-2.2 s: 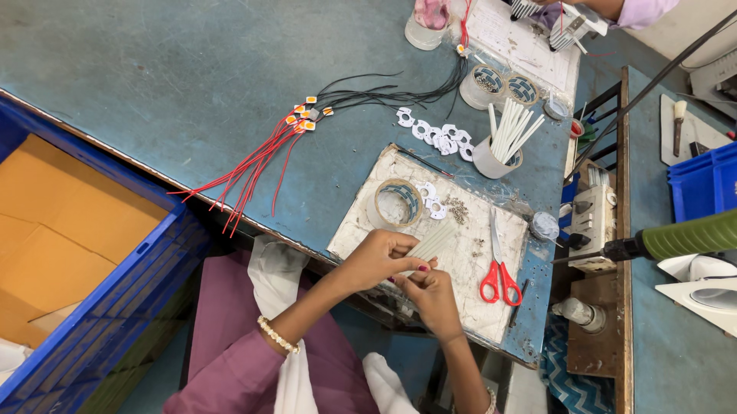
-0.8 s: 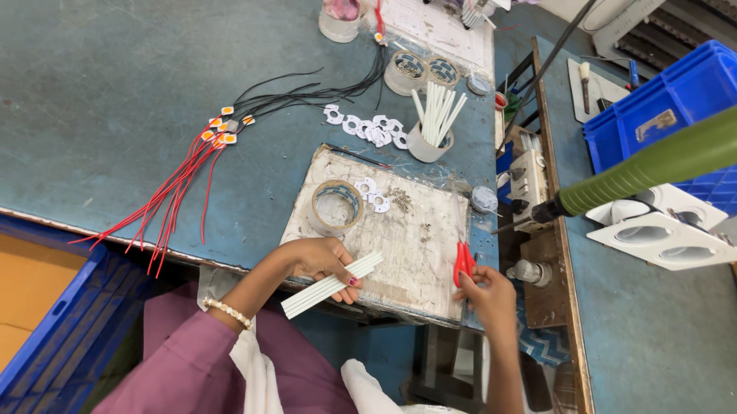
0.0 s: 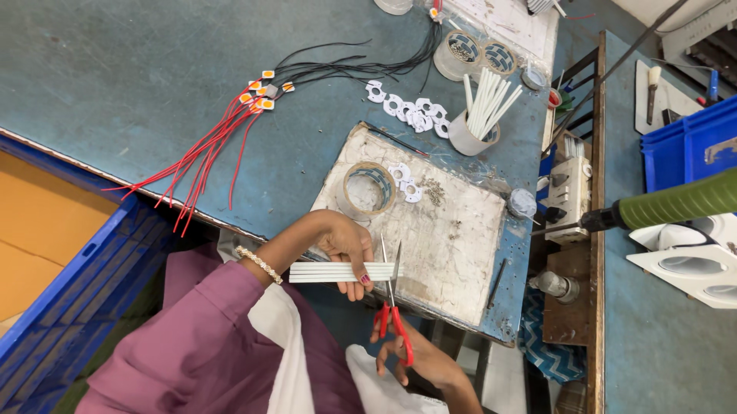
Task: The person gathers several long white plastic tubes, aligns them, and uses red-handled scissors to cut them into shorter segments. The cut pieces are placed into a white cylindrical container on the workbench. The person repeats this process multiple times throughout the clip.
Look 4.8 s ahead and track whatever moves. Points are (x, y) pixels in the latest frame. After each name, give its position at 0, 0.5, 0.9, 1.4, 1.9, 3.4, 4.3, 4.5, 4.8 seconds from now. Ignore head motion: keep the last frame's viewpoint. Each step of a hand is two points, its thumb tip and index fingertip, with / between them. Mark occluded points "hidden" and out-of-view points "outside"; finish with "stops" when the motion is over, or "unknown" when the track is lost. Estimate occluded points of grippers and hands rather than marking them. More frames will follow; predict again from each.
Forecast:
bundle of white plastic tubes: (343, 271) (347, 273) (348, 273) (350, 273) (349, 273) (377, 252) (426, 246) (442, 201) (525, 85)
red-handled scissors: (390, 304) (390, 301) (393, 309) (395, 314) (396, 318) (457, 273) (450, 259) stops
left hand: (362, 283)/(365, 288) (364, 284)/(367, 290) (364, 283)/(369, 288) (365, 282)/(370, 287) (366, 282)/(371, 286) (394, 232)/(404, 230) (440, 226)/(448, 223) (422, 210)/(419, 186) (395, 255)/(386, 230)
right hand: (400, 336)/(373, 317) (394, 328)/(378, 330) (407, 342)/(387, 346) (400, 349)/(389, 350) (394, 348)/(393, 356) (468, 306)/(488, 299) (423, 259)/(430, 277) (435, 214)/(445, 235) (507, 81)/(503, 85)

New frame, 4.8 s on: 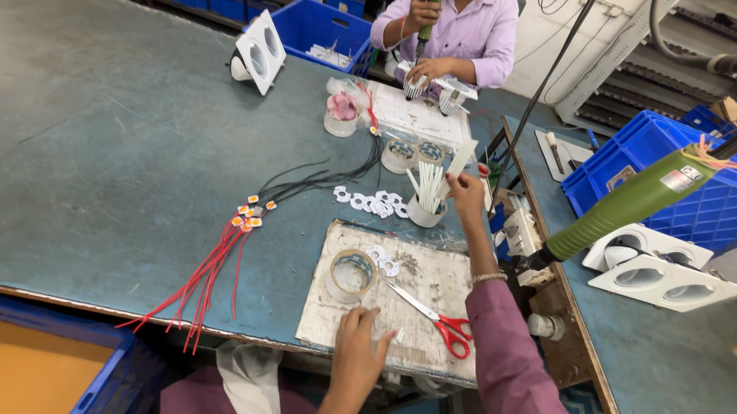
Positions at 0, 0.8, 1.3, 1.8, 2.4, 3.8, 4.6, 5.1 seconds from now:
small white tube offcuts: (398, 336) (398, 336) (351, 305) (362, 324) hidden hidden hidden hidden
left hand: (390, 331)/(377, 309) (368, 322)/(369, 317) (340, 307)/(346, 300) (350, 303)/(364, 303) (393, 359)/(391, 344) unknown
right hand: (442, 168)/(440, 171) (400, 312)/(398, 301) (391, 340)/(390, 333) (402, 322)/(393, 310) (399, 342)/(374, 330) outside outside outside

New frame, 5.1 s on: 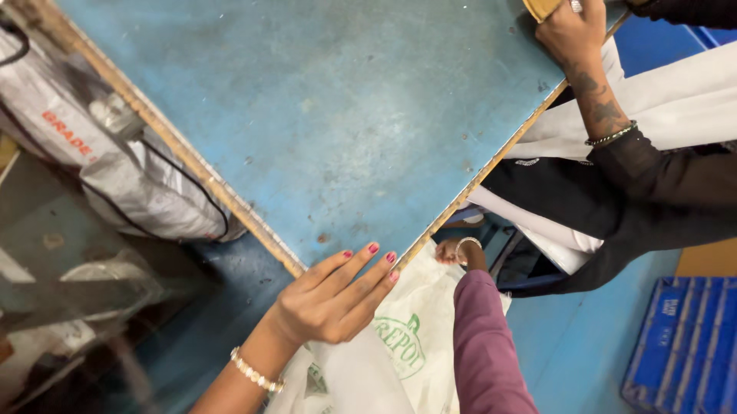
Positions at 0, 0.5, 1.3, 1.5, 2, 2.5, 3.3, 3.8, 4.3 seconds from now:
white sack with green logo: (403, 339) outside outside outside outside outside outside outside outside
left hand: (371, 283)/(389, 268) (382, 283)/(398, 262) (368, 294)/(394, 264) (326, 384)/(330, 330) outside (199, 371)/(202, 361) outside outside outside
right hand: (429, 259)/(420, 254) (378, 370)/(365, 368) (422, 333)/(415, 324) (363, 392)/(359, 378) outside outside (290, 302)/(293, 299) (226, 196)/(242, 193) (230, 176)/(251, 156)

